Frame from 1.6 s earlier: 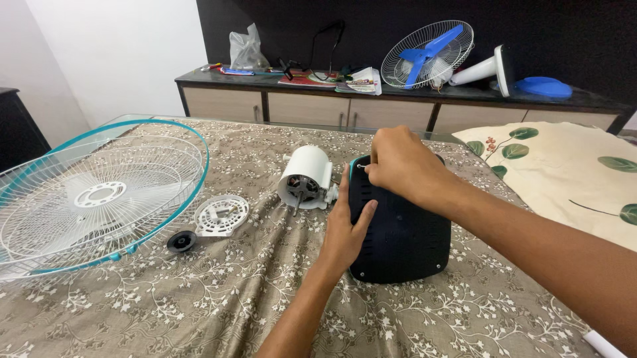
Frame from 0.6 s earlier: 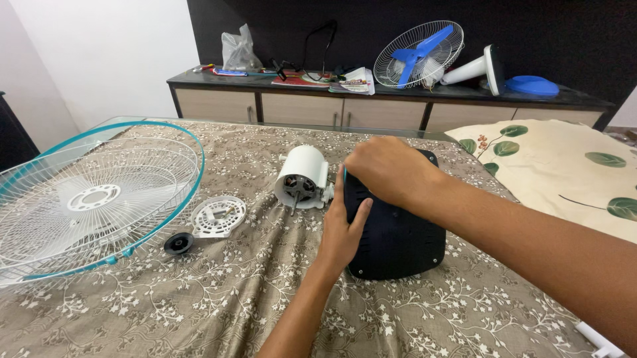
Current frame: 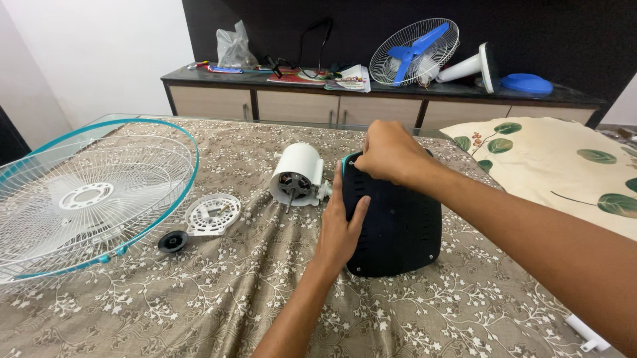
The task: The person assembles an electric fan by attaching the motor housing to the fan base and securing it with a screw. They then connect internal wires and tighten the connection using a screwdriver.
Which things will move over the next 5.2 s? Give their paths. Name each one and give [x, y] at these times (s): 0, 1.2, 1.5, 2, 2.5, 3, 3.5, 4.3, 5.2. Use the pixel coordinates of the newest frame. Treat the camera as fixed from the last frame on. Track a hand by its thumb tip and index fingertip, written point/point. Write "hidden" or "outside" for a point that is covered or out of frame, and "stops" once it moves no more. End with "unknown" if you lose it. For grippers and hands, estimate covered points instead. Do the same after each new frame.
teal fan base with black bottom: [392, 215] [399, 208] [395, 208] [393, 208] [396, 210] [394, 209] [397, 208] [400, 209] [434, 196]
green screwdriver: hidden [455, 224] [448, 224] [441, 229] [449, 232] [446, 234] [484, 220] [517, 246] [517, 246]
left hand: [367, 197]/[335, 161] [375, 211]/[363, 199] [389, 228]/[364, 198] [388, 226]/[363, 201] [383, 242]/[366, 221] [370, 222]/[347, 201] [353, 211]/[349, 203] [373, 219]/[359, 204] [414, 254]/[410, 211]
right hand: [368, 165]/[377, 171] [426, 222]/[434, 214] [418, 229]/[430, 223] [416, 229]/[430, 224] [415, 243]/[433, 220] [421, 236]/[430, 226] [476, 215]/[477, 227] [431, 225]/[435, 220] [417, 257]/[457, 192]

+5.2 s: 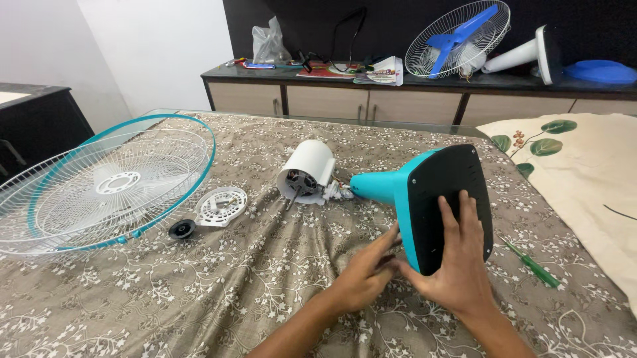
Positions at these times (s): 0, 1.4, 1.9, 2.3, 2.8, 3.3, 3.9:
teal fan base with black bottom: [423, 202] [436, 180] [451, 177] [438, 178] [438, 181] stops
white motor housing: [308, 171] [299, 169] [300, 176] [308, 172] [316, 190] [295, 188] [291, 193]
left hand: [397, 263]/[398, 216] [294, 190]/[288, 190] [296, 176]/[292, 171] [296, 137]/[300, 149] [311, 123]/[309, 136] [273, 118]/[278, 137] [301, 140]/[279, 135]
right hand: [400, 266]/[447, 198] [441, 229]/[475, 199] [459, 227]/[495, 200] [450, 225]/[480, 197] stops

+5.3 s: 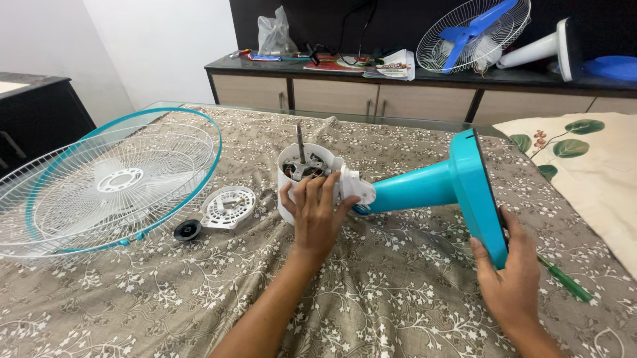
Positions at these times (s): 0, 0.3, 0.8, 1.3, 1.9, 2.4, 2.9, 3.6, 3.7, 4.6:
left hand: [358, 200]/[336, 173] [358, 201]/[340, 172] [353, 202]/[333, 174] [323, 191]/[289, 158] [319, 204]/[279, 164] [324, 203]/[279, 167] [325, 208]/[279, 167] [328, 207]/[278, 168] [328, 206]/[277, 166] [347, 207]/[349, 218]
right hand: [474, 240]/[507, 211] [474, 239]/[504, 210] [462, 246]/[498, 212] [335, 202]/[369, 170] [354, 183]/[350, 182] [358, 192]/[355, 193] [354, 195]/[359, 191] [354, 202]/[369, 193] [354, 202]/[369, 192] [358, 202]/[366, 189]

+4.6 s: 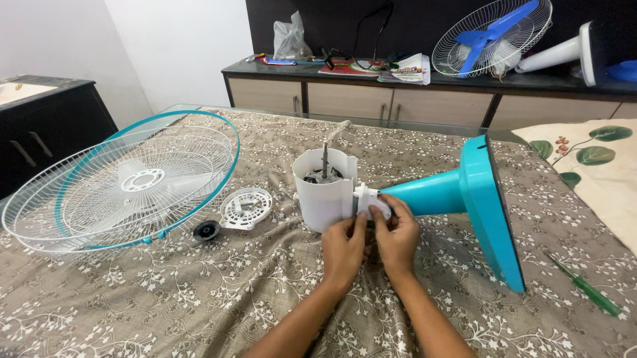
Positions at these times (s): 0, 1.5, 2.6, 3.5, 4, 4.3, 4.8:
teal fan base with black bottom: [470, 202] [462, 207] [482, 225] [488, 212] [499, 225] [502, 227] [505, 223]
right hand: [373, 208]/[381, 195] [478, 290]/[512, 221] [505, 282]/[540, 222] [488, 273]/[545, 223] [511, 244]/[543, 235] [515, 245]/[554, 231] [412, 273]/[420, 243]

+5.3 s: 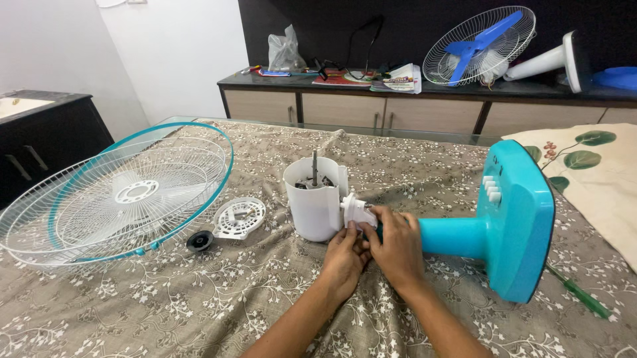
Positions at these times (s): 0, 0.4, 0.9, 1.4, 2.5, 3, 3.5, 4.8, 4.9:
left hand: [350, 221]/[361, 224] [342, 219]/[348, 230] [356, 227]/[361, 232] [353, 217]/[344, 231] [340, 206]/[321, 186] [338, 208]/[316, 189] [339, 211]/[318, 189] [339, 210]/[311, 183] [342, 211]/[309, 176]
right hand: [361, 222]/[373, 211] [362, 214]/[375, 204] [362, 214]/[372, 203] [359, 217]/[369, 203] [358, 223]/[352, 215] [358, 222]/[355, 214] [361, 231]/[365, 209] [377, 241]/[380, 212] [380, 241]/[381, 211]

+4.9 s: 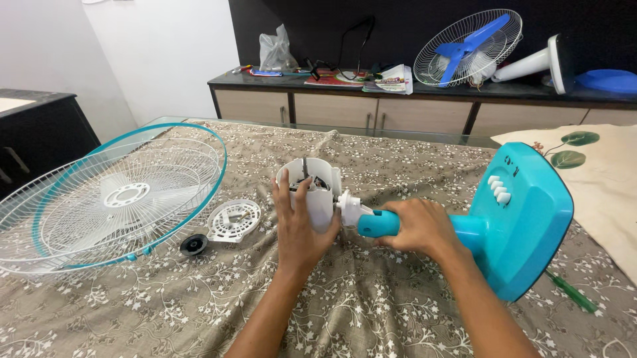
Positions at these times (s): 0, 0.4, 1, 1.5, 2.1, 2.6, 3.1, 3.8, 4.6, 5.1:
left hand: [338, 214]/[306, 178] [348, 224]/[299, 179] [346, 224]/[302, 181] [335, 210]/[326, 210] [352, 230]/[345, 237] [350, 221]/[354, 216] [351, 223]/[360, 223] stops
right hand: [377, 244]/[378, 214] [374, 244]/[380, 215] [374, 243]/[377, 212] [378, 247]/[366, 207] [376, 247]/[368, 206] [377, 250]/[372, 210] [378, 250]/[379, 212] [377, 245]/[379, 209] [374, 238]/[373, 202] [368, 235]/[366, 199]

